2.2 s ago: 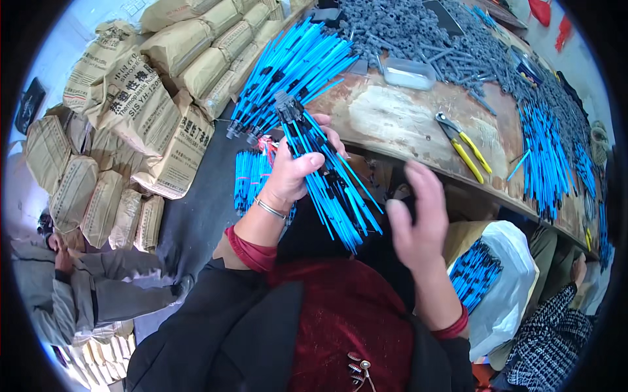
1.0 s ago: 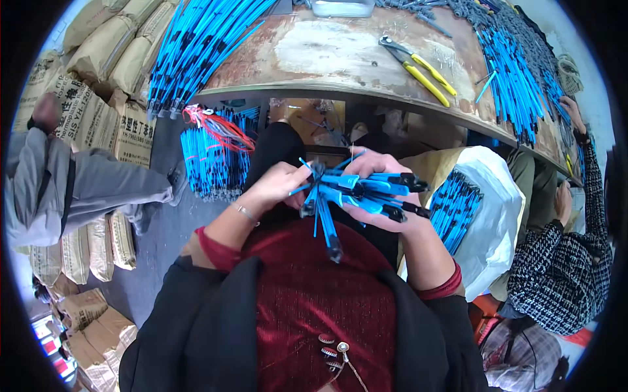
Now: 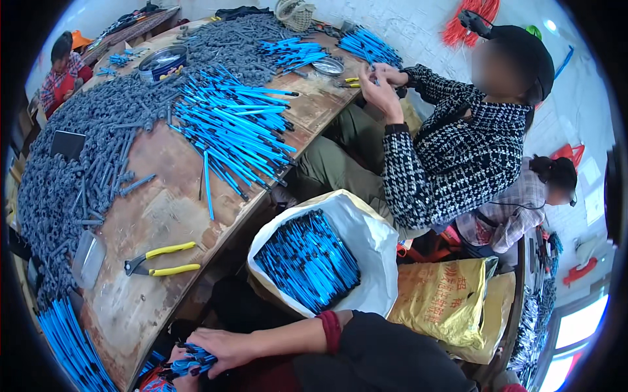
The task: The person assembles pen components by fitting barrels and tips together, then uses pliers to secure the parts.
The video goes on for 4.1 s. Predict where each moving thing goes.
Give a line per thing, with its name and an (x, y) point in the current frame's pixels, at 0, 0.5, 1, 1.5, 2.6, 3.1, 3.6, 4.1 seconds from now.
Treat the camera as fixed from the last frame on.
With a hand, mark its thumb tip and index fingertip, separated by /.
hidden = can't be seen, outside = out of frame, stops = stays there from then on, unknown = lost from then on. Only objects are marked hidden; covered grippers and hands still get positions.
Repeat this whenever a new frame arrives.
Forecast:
bundle of blue ribs with black joints: (192, 361) (192, 364) (204, 378) (213, 373) (211, 353) (210, 362) (209, 369) (210, 357)
left hand: (203, 364)/(198, 354) (185, 378)/(183, 368) (210, 390)/(203, 382) (222, 387)/(216, 375) (211, 368)/(208, 359) (211, 375)/(208, 363) (214, 379)/(211, 376) (209, 360)/(207, 363)
right hand: (213, 374)/(193, 347) (247, 369)/(194, 321) (227, 379)/(194, 356) (231, 376)/(220, 369) (227, 364)/(220, 355) (227, 371)/(220, 362) (226, 372)/(223, 363) (220, 367)/(217, 356)

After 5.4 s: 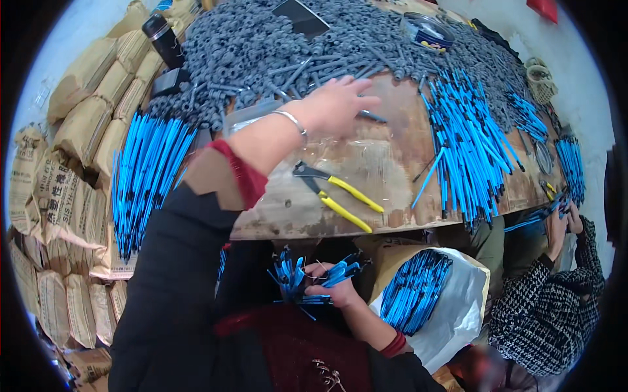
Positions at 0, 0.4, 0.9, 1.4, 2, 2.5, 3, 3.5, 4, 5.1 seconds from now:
bundle of blue ribs with black joints: (308, 281) (313, 273) (292, 281) (259, 305) (255, 303) (258, 297) (256, 299) (260, 286) (270, 285) (279, 307)
gray plastic notched tube: hidden (367, 85) (225, 70) (245, 275) (252, 287) (259, 289) (257, 291) (261, 277) (269, 281) (282, 296)
left hand: (359, 117)/(376, 105) (352, 105)/(353, 102) (214, 83)/(207, 93) (251, 283)/(255, 271) (246, 290)/(257, 267) (247, 296)/(258, 272) (244, 297)/(255, 285) (239, 294)/(252, 267) (263, 294)/(261, 279) (276, 306)/(279, 293)
right hand: (304, 291)/(317, 285) (309, 288)/(320, 282) (291, 295)/(297, 286) (268, 315)/(274, 305) (260, 312)/(261, 296) (263, 308)/(272, 295) (261, 307)/(271, 296) (264, 295)/(273, 282) (269, 300)/(279, 282) (286, 309)/(291, 297)

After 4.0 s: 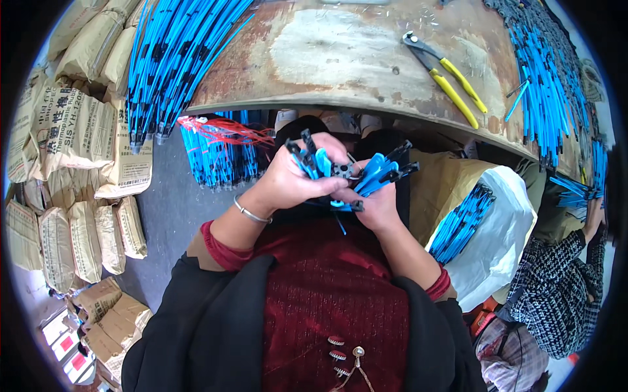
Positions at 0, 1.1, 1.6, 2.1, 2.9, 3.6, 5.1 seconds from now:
bundle of blue ribs with black joints: (343, 176) (358, 206) (363, 206) (363, 208) (345, 185) (336, 182) (347, 184)
gray plastic notched tube: (342, 171) (364, 190) (365, 189) (361, 201) (345, 182) (337, 177) (339, 182)
left hand: (339, 186)/(341, 164) (355, 204)/(362, 185) (357, 206)/(373, 169) (352, 214)/(370, 182) (330, 198)/(331, 163) (341, 195)/(332, 168) (351, 195)/(350, 165)
right hand: (333, 198)/(348, 175) (365, 209)/(371, 193) (366, 209)/(376, 189) (365, 223)/(354, 189) (334, 202)/(345, 161) (349, 191)/(368, 151) (362, 193)/(360, 173)

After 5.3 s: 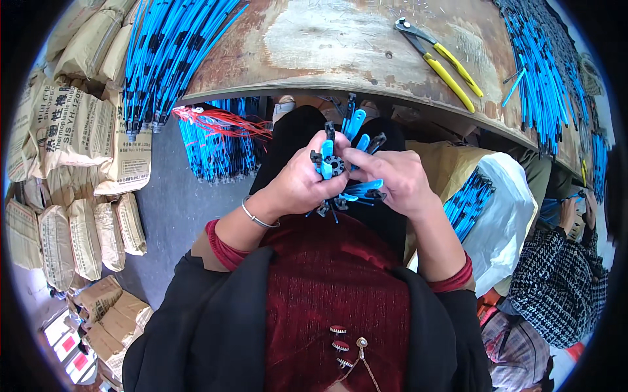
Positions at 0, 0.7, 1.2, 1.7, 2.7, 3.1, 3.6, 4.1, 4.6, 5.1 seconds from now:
bundle of blue ribs with black joints: (341, 167) (346, 146) (358, 170) (340, 168) (338, 162) (334, 158) (332, 172) (336, 169) (340, 171) (348, 177)
gray plastic notched tube: (335, 166) (339, 151) (350, 176) (331, 170) (326, 167) (328, 162) (328, 172) (328, 168) (334, 171) (341, 179)
yellow-handled pliers: (439, 61) (439, 61) (439, 61) (439, 61) (396, 182) (382, 180) (374, 209) (376, 212) (376, 216) (380, 221)
left hand: (347, 179)/(346, 148) (352, 164)/(347, 141) (357, 186)/(359, 162) (346, 183)/(344, 170) (348, 193)/(349, 166) (347, 189)/(349, 156) (338, 205)/(348, 177) (340, 203)/(350, 174) (339, 208)/(354, 178) (346, 209)/(362, 181)
right hand: (360, 175)/(350, 152) (364, 166)/(361, 154) (368, 176)/(370, 180) (411, 121)/(422, 122) (404, 184)/(405, 167) (393, 193)/(391, 172) (389, 254)/(364, 218) (396, 258)/(367, 228) (395, 265)/(359, 236) (400, 261)/(366, 233)

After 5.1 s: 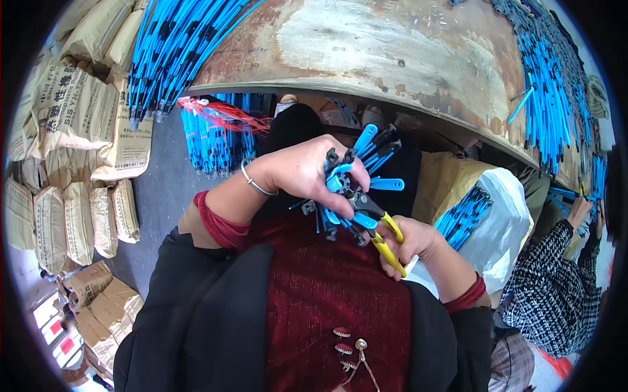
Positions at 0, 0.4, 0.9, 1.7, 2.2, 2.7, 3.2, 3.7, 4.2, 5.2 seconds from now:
bundle of blue ribs with black joints: (350, 181) (350, 169) (345, 165) (351, 171) (348, 177) (341, 172) (346, 152) (105, 24) (148, 18) hidden
gray plastic notched tube: (342, 183) (343, 172) (340, 168) (346, 172) (340, 178) (335, 174) (331, 119) hidden hidden hidden
yellow-handled pliers: (378, 226) (384, 199) (377, 198) (385, 214) (391, 208) (397, 203) (457, 168) (450, 81) (422, 35) (444, 35)
left hand: (346, 213)/(363, 186) (358, 201)/(357, 175) (357, 200)/(356, 174) (356, 207)/(364, 180) (350, 210)/(357, 184) (346, 209)/(351, 186) (345, 182)/(349, 145) unknown
right hand: (395, 267)/(363, 237) (396, 226)/(391, 178) (387, 217)/(379, 183) (394, 247)/(380, 205) (405, 229)/(398, 206) (429, 228)/(418, 207) (436, 197)/(436, 175) (448, 113)/(453, 93) (419, 70)/(443, 49) (535, 72)/(550, 78)

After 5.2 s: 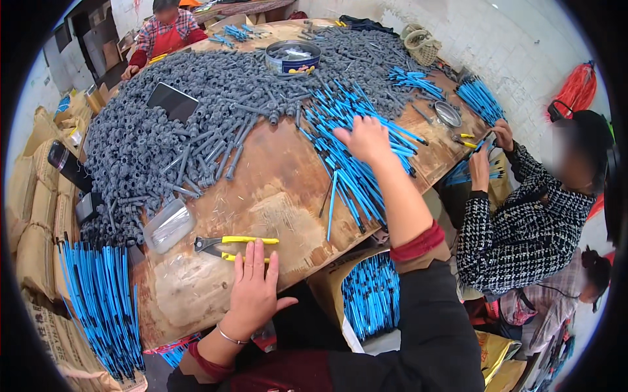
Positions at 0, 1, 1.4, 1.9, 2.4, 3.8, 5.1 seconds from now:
small bunch of loose blue ribs: hidden (350, 156) (350, 163) (282, 282) (246, 285) (238, 289) (227, 306)
left hand: (293, 303)/(273, 256) (274, 279)/(254, 256) (269, 280)/(257, 264) (216, 255)/(219, 246) (219, 254)/(220, 246) (207, 271)/(204, 258) (207, 308)/(213, 297)
right hand: (339, 136)/(358, 120) (336, 152)/(342, 145) (336, 146)/(342, 143) (266, 245)/(268, 244) (257, 267)/(262, 259) (324, 164)/(326, 150) (320, 199)/(319, 180)

